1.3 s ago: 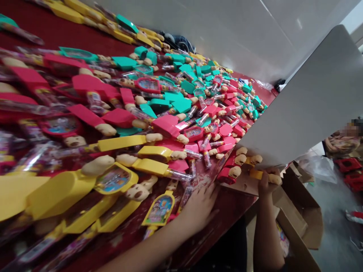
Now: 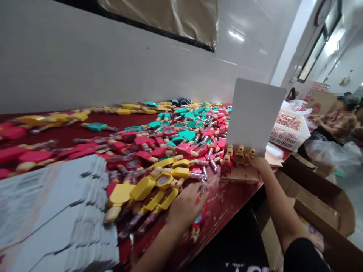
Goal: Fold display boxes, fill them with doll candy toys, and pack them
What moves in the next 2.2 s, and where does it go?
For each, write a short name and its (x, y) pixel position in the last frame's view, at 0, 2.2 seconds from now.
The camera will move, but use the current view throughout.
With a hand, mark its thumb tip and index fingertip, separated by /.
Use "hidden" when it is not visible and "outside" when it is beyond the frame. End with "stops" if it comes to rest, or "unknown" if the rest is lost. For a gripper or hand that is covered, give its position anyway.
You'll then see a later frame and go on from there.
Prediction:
display box with tall gray lid: (250, 136) (257, 136)
left hand: (205, 192)/(203, 185) (223, 168)/(223, 160)
right hand: (245, 155)/(250, 162) (248, 164)/(248, 166)

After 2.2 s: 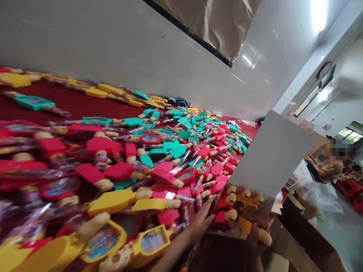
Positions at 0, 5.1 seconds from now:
yellow doll candy toy: (248, 227) (236, 246)
left hand: (213, 213)/(214, 195) (222, 195)/(223, 196)
right hand: (254, 220)/(252, 223) (239, 238)/(236, 239)

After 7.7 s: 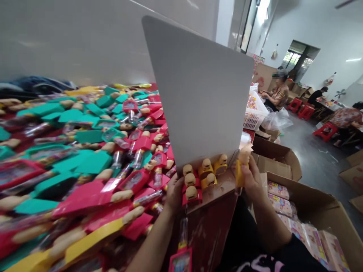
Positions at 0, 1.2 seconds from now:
yellow doll candy toy: (240, 172) (227, 198)
display box with tall gray lid: (203, 125) (206, 116)
right hand: (241, 165)/(237, 162) (218, 194)/(219, 194)

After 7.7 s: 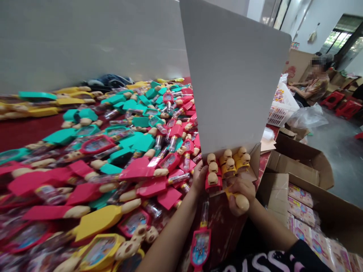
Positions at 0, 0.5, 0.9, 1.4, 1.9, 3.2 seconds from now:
yellow doll candy toy: (234, 196) (239, 179) (234, 179) (247, 178) (238, 185) (230, 190)
display box with tall gray lid: (231, 106) (232, 106) (233, 106) (231, 106) (231, 106) (240, 98)
right hand: (232, 194)/(231, 193) (241, 172)/(242, 176) (234, 174)/(236, 177) (254, 170)/(255, 174) (239, 180)/(241, 184) (229, 186)/(231, 189)

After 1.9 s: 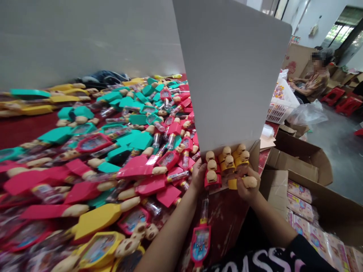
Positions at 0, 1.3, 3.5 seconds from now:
yellow doll candy toy: (237, 183) (229, 188) (234, 183)
display box with tall gray lid: (230, 102) (238, 94) (228, 102)
right hand: (238, 177)/(240, 181) (228, 183)/(230, 186) (230, 179)/(234, 181)

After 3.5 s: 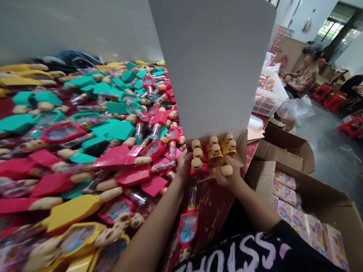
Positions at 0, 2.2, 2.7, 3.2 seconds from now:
yellow doll candy toy: (220, 172) (213, 153) stops
yellow doll candy toy: (74, 212) (215, 158) (229, 160) (227, 168)
display box with tall gray lid: (214, 91) hidden (215, 77) hidden
right hand: (216, 168)/(220, 170) (255, 141)/(262, 122) (238, 152)/(241, 154) (233, 166)/(233, 169)

